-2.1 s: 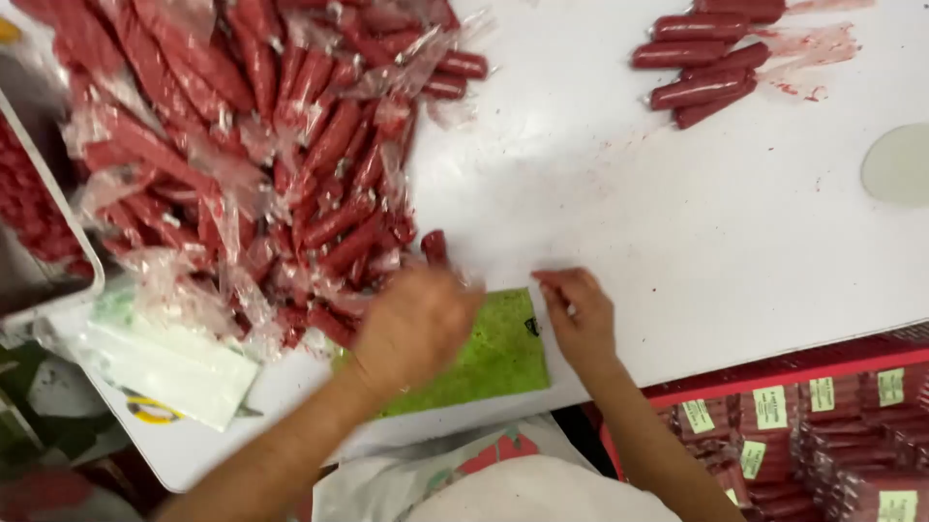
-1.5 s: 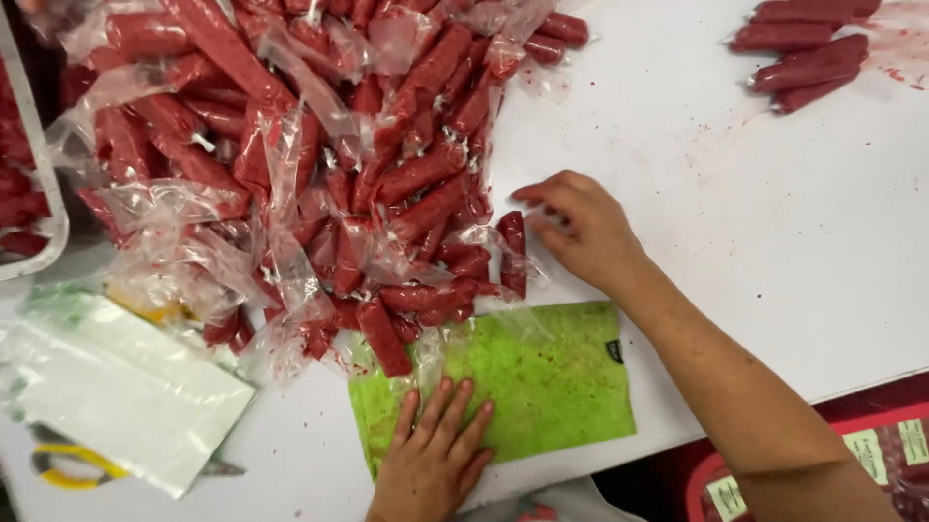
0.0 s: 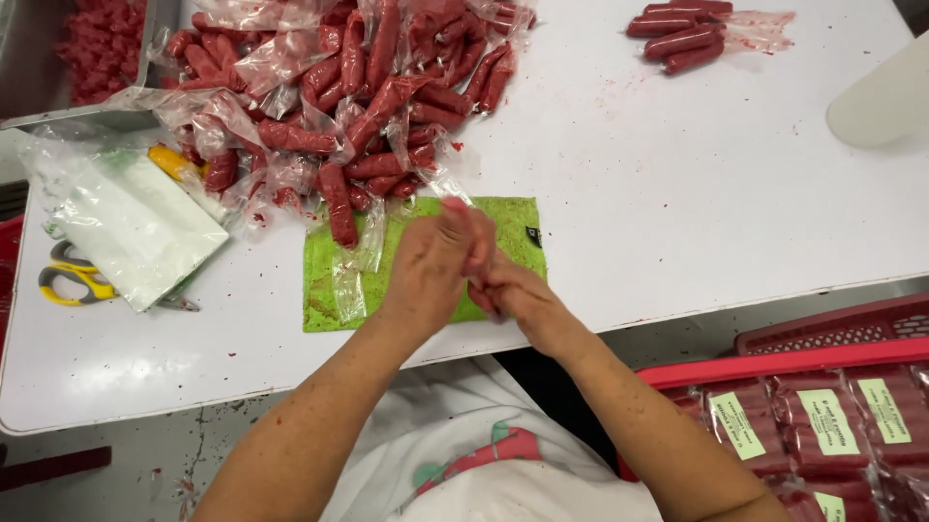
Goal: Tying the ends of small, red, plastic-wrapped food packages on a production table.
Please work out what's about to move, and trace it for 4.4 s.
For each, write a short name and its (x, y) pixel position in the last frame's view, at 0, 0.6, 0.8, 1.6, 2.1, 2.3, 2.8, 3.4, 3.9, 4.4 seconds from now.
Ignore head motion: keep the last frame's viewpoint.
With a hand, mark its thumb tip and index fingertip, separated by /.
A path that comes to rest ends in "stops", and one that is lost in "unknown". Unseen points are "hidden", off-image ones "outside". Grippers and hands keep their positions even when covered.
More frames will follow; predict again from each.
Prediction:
red plastic-wrapped sausage: (482, 296) (456, 324) (452, 312) (407, 317) (459, 295) (441, 290) (436, 290) (544, 184) (626, 104) (687, 87)
red plastic-wrapped sausage: (338, 203) (338, 203) (338, 203) (338, 203) (338, 203) (338, 203) (338, 203) (338, 203) (333, 212) (371, 264)
left hand: (449, 192)/(477, 264) (347, 366)/(393, 355) (417, 391)/(457, 407) (437, 311)/(444, 337) (425, 263)/(424, 265) (445, 320)/(434, 264) (417, 285)/(409, 257) (422, 335)/(420, 350) (315, 280)/(344, 251) (387, 226)/(389, 214)
right hand: (487, 290)/(487, 310) (452, 323)/(461, 327) (423, 381)/(427, 376) (435, 290)/(437, 287) (454, 293)/(450, 294) (442, 289)/(433, 293) (416, 296)/(443, 265) (436, 342)/(442, 362) (603, 111)/(623, 52) (392, 244)/(371, 217)

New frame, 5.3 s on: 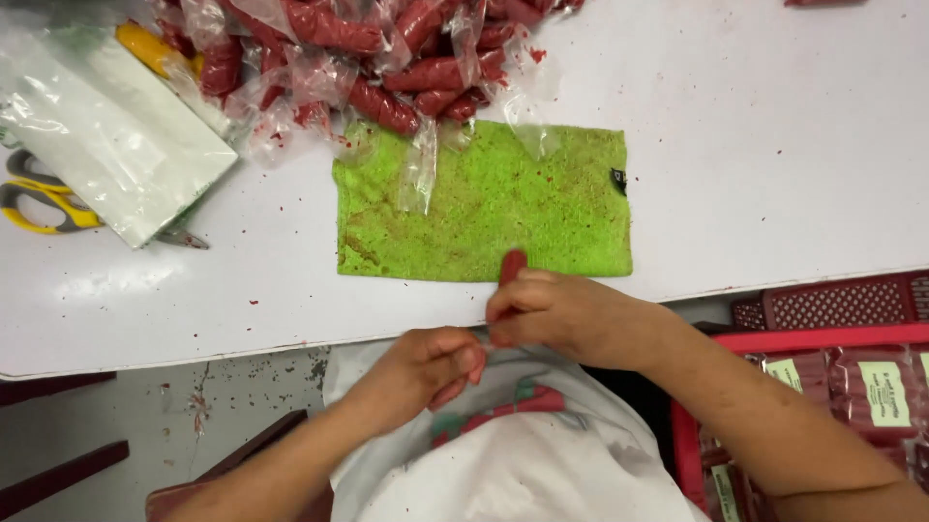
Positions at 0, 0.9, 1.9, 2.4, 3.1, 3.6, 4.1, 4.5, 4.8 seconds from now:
red plastic-wrapped sausage: (511, 273) (516, 209) (629, 98) (681, 47) outside stops
red plastic-wrapped sausage: hidden hidden hidden hidden (472, 143) (383, 224) (283, 307) (114, 237) (208, 251)
left hand: (479, 351)/(470, 383) (513, 223)/(520, 228) (534, 193)/(545, 199) outside (504, 149)/(479, 52) (407, 238)/(397, 249) (314, 327)/(333, 308) (144, 237)/(184, 195) unknown
right hand: (509, 339)/(493, 341) (536, 214)/(539, 214) (514, 206)/(521, 214) (660, 57)/outside (510, 63)/(490, 37) (442, 196)/(438, 208) (323, 240)/(319, 213) (133, 138)/(94, 116) outside

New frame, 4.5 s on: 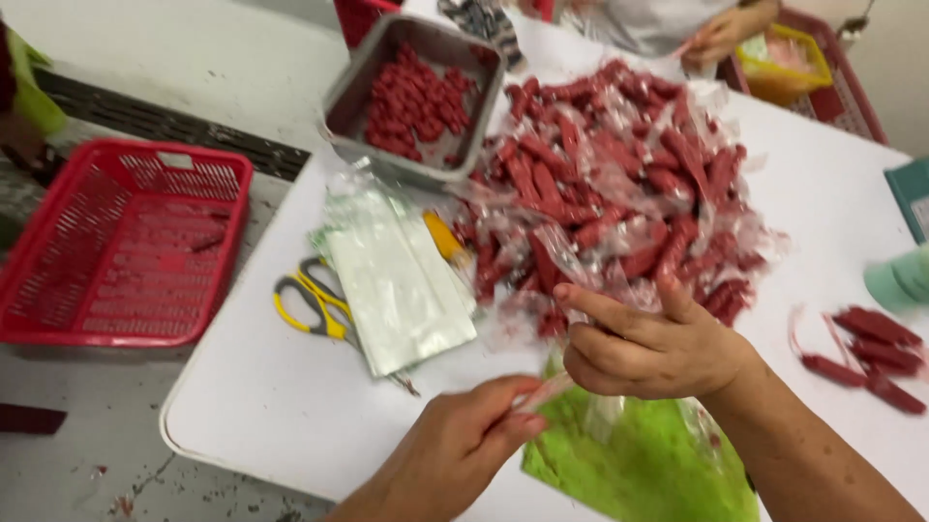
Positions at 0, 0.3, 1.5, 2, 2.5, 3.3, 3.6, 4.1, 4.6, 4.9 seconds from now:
red plastic-wrapped sausage: (508, 410) (541, 439) outside (679, 475) (663, 489) (831, 391) stops
red plastic-wrapped sausage: (708, 347) (708, 347) (708, 347) (708, 347) (708, 347) (708, 347) (754, 407) outside outside outside
right hand: (571, 358)/(572, 343) (505, 94)/(477, 73) outside outside (719, 519)/(713, 493) (872, 438)/(897, 414) (808, 441)/(798, 399) outside outside outside

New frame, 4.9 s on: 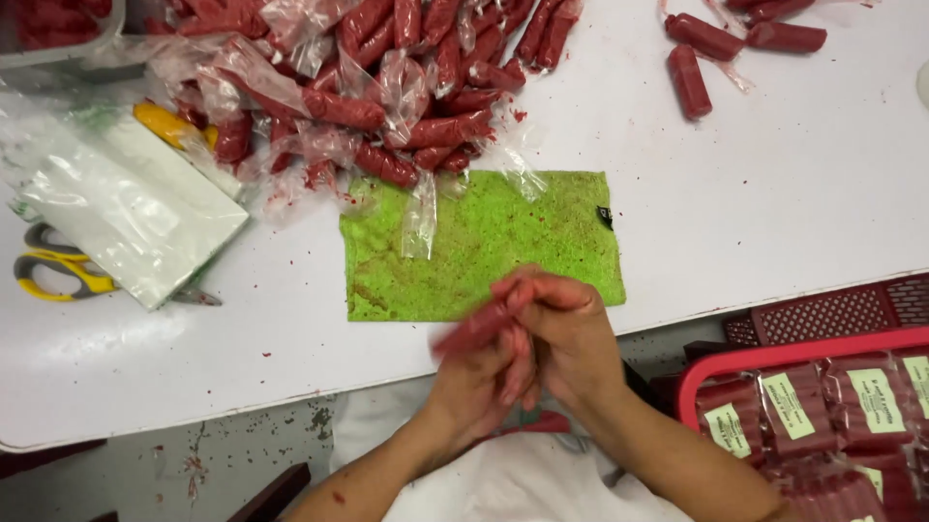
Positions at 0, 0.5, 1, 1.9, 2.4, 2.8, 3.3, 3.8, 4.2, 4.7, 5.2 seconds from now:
red plastic-wrapped sausage: (470, 331) (507, 275) (522, 254) (569, 245) (686, 123) stops
red plastic-wrapped sausage: (536, 32) (536, 32) (536, 32) (536, 32) (534, 9) (532, 177) (548, 233) (513, 289) (482, 295) (479, 299) (461, 276)
left hand: (519, 327)/(525, 345) (533, 308)/(509, 262) (516, 257)/(515, 233) (598, 173)/(605, 174) (528, 25)/(531, 8) (545, 155)/(524, 148) (539, 234)/(526, 186) (517, 237)/(522, 280) (470, 239)/(485, 289) (427, 335)/(442, 324) (463, 436)/(447, 433)
right hand: (516, 305)/(514, 306) (521, 282)/(510, 290) (503, 260)/(533, 232) (578, 216)/(563, 215) (638, 152)/(625, 142) (612, 161)/(597, 146) (593, 160)/(557, 188) (515, 280)/(504, 299) (494, 287)/(480, 306) (449, 380)/(470, 376) (528, 458)/(517, 463)

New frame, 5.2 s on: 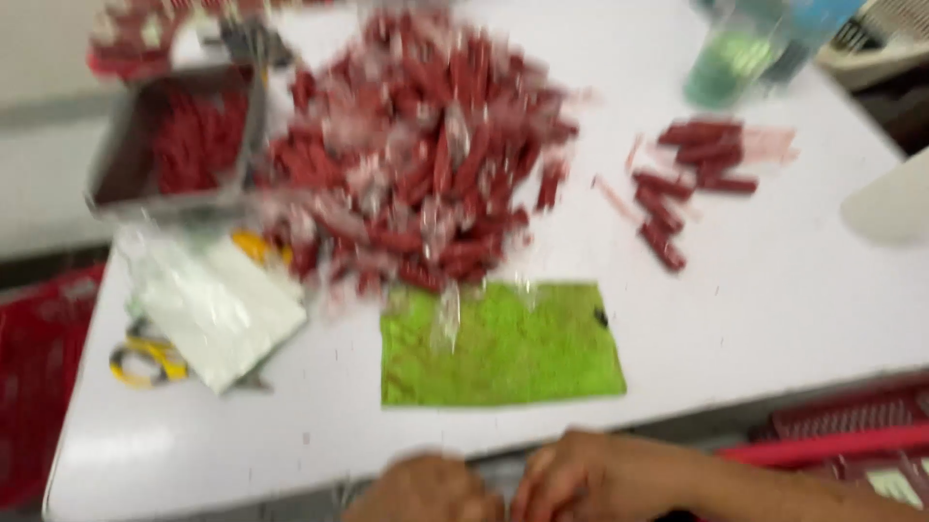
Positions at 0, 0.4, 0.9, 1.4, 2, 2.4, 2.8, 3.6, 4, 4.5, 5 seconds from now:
red plastic-wrapped sausage: (482, 373) (466, 346) (520, 358) (522, 331) (631, 241) stops
red plastic-wrapped sausage: (550, 184) (550, 184) (550, 184) (550, 184) (572, 219) (592, 251) (547, 339) outside (472, 345) (521, 358) (529, 335)
left hand: outside (506, 358)/(513, 375) (525, 398)/(518, 342) (514, 325)/(516, 318) (550, 176)/(549, 176) (601, 174)/(598, 192) (487, 289)/(495, 282) (482, 470)/(508, 471) (509, 362)/(518, 377) (525, 373)/(516, 344) (521, 320)/(526, 314)
right hand: outside (507, 356)/(507, 353) (526, 363)/(513, 370) (501, 339)/(524, 316) (642, 247)/(662, 206) (595, 207)/(596, 265) (561, 330)/(563, 357) (522, 476)/(531, 490) (513, 336)/(512, 339) (525, 356)/(516, 365) (510, 334)/(534, 313)

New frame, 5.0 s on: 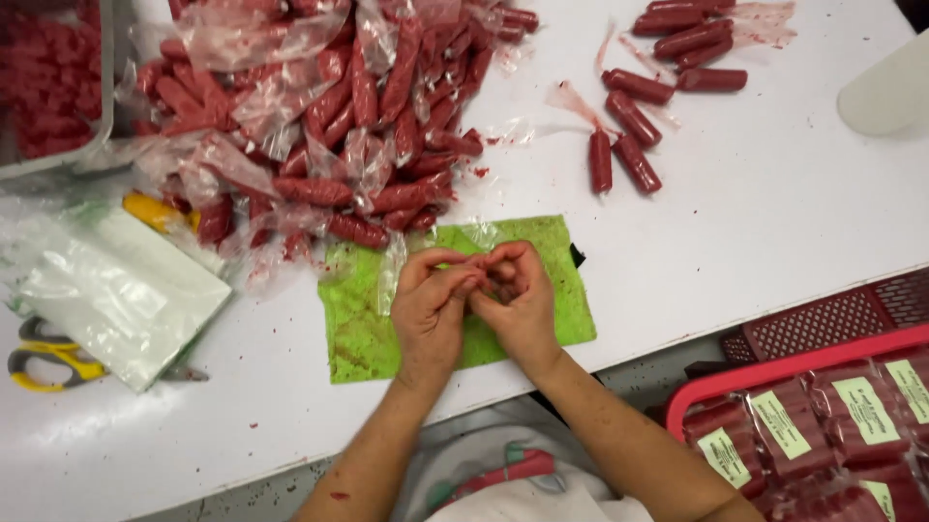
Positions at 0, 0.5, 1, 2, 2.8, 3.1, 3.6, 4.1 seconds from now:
red plastic-wrapped sausage: (489, 281) (542, 275) (544, 63) stops
red plastic-wrapped sausage: hidden hidden (516, 162) (490, 478) (482, 294) (456, 345) (467, 354) (453, 362)
left hand: (470, 276)/(477, 268) (434, 103)/(438, 109) (529, 124)/(521, 133) (463, 495)/(473, 478) (418, 315)/(422, 316) (472, 344)/(439, 271) (466, 309)/(474, 311) (435, 431)/(447, 447)
right hand: (464, 287)/(491, 261) (527, 232)/(518, 229) (534, 160)/(516, 139) (519, 512)/(506, 520) (499, 290)/(501, 285) (468, 310)/(464, 311) (457, 349)/(437, 338) (442, 431)/(441, 433)

